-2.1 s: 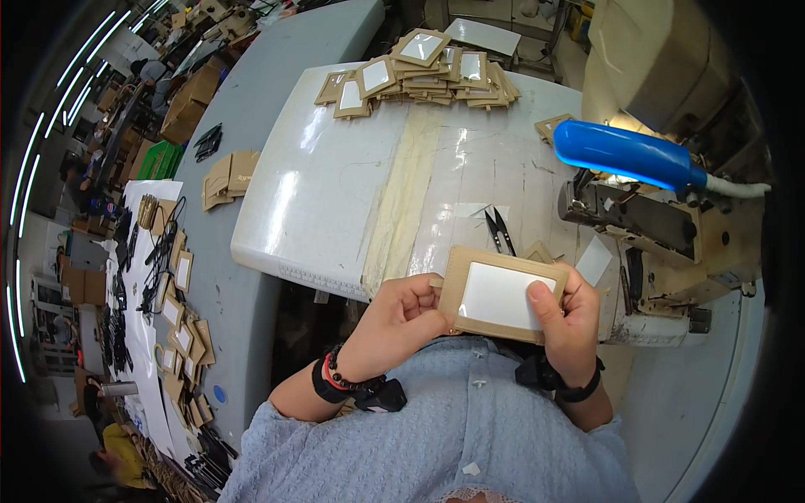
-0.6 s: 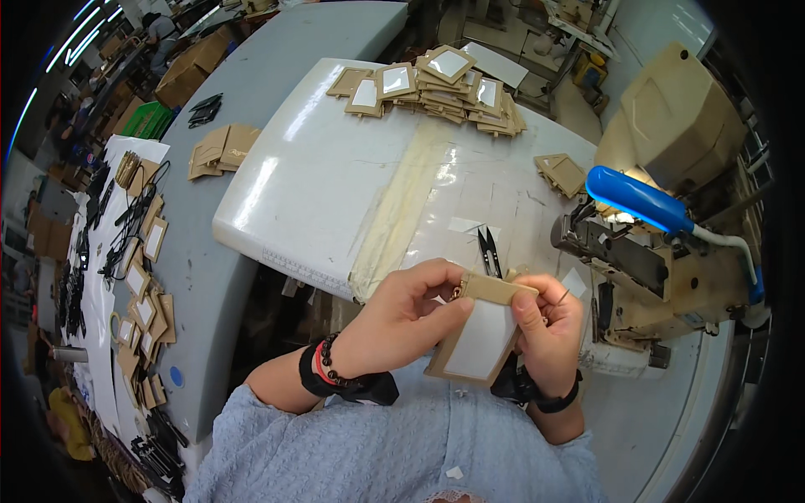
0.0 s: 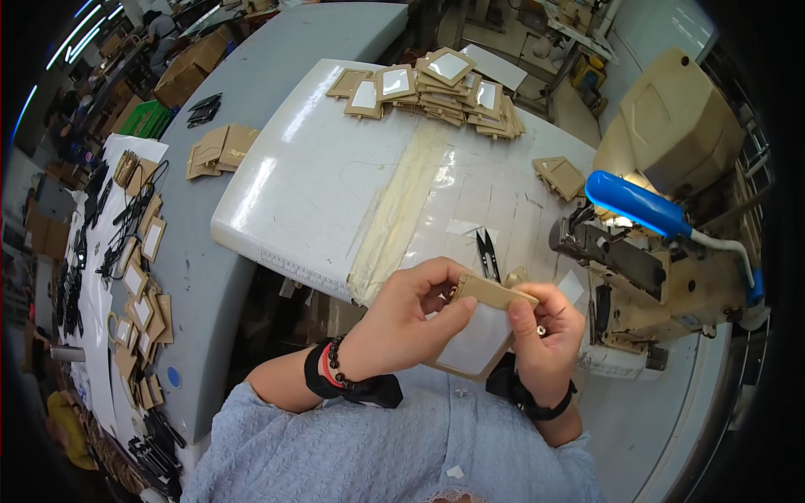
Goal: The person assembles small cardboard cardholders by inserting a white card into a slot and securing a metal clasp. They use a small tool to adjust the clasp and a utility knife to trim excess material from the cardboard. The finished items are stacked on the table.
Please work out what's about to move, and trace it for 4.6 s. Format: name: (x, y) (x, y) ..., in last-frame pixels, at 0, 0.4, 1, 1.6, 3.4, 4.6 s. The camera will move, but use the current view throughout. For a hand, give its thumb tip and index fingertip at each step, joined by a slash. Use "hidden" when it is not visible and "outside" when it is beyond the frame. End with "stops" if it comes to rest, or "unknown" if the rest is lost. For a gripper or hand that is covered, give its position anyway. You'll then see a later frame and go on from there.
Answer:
tan cardholder with white window: (479, 331) (479, 329) (474, 331) (476, 330) (472, 327) (451, 291)
left hand: (471, 306)/(476, 294) (470, 306)/(477, 294) (462, 308)/(470, 298) (465, 310)/(472, 296) (465, 306)/(471, 293) (429, 263)/(440, 254)

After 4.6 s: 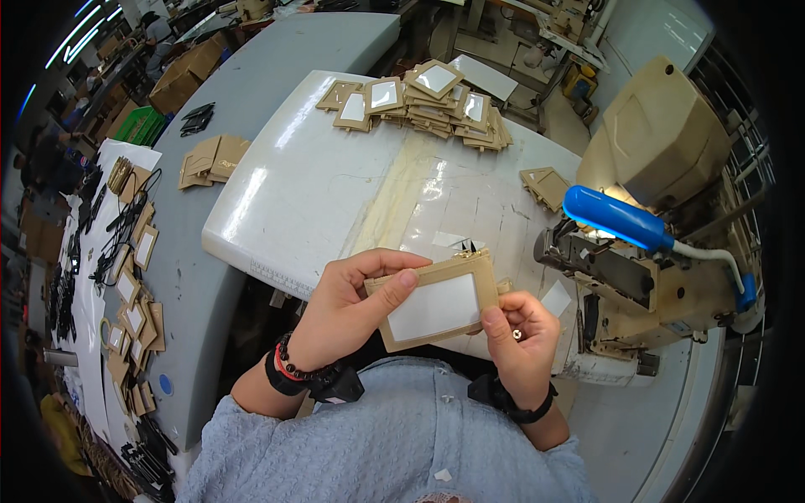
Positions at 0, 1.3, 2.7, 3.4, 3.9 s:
tan cardholder with white window: (434, 303) (461, 291) hidden hidden hidden
left hand: (412, 276)/(423, 267) (388, 274)/(417, 282) (333, 134)/(334, 143) (168, 300)/(140, 298) (158, 304)/(138, 291)
right hand: (487, 312)/(486, 308) (513, 302)/(510, 302) (546, 370)/(540, 366) (500, 314)/(497, 321) (511, 320)/(508, 325)

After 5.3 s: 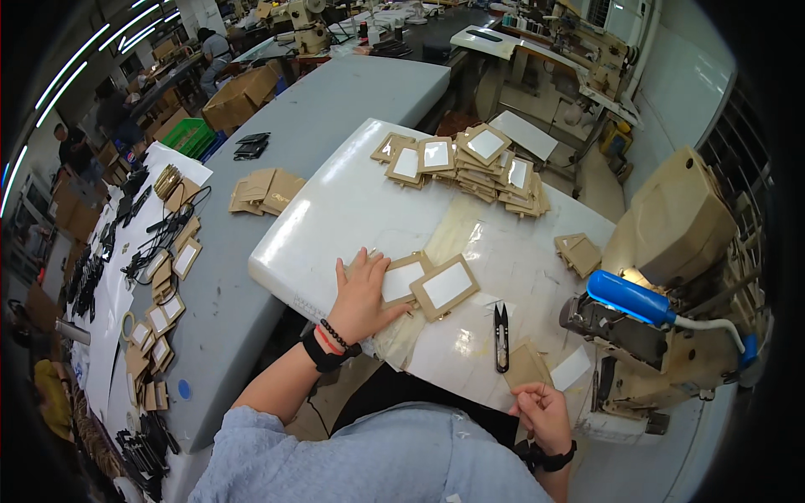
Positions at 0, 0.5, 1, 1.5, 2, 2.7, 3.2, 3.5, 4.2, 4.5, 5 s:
tan cardholder with white window and gold zipper: (401, 280) (472, 371) (486, 382) (480, 379) (482, 382) (480, 382) (456, 340) (472, 366) (486, 391) stops
left hand: (401, 308)/(387, 256) (450, 402)/(463, 340) (460, 412)/(484, 352) (453, 406)/(475, 350) (456, 412)/(479, 351) unknown
right hand: (522, 395)/(516, 393) (538, 371)/(529, 361) (534, 379)/(526, 371) (528, 380)/(523, 373) (529, 379)/(523, 374) (528, 379)/(521, 373) (593, 366)/(583, 359) (576, 376)/(568, 368) (535, 387)/(529, 374) (533, 388)/(527, 375) (541, 383)/(531, 377)

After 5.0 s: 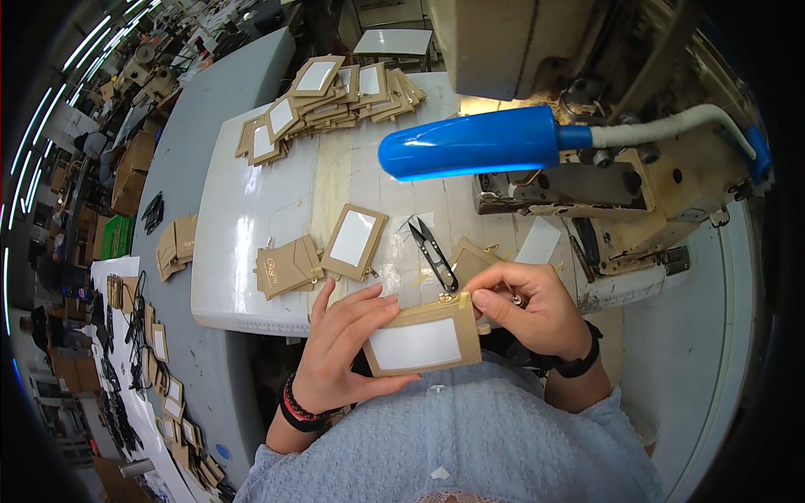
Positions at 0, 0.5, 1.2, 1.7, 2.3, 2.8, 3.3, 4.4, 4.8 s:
tan cardholder with white window and gold zipper: (420, 338) (416, 342) (417, 347) (416, 348) (419, 353) (418, 355) (416, 365) (231, 308) (162, 243)
right hand: (480, 299)/(467, 295) (477, 302)/(468, 302) (479, 305)/(471, 308) (478, 306)/(470, 309) (480, 307)/(473, 312) (481, 311)/(473, 313) (481, 315)/(470, 316) (488, 292)/(477, 285) (496, 308)/(488, 301)

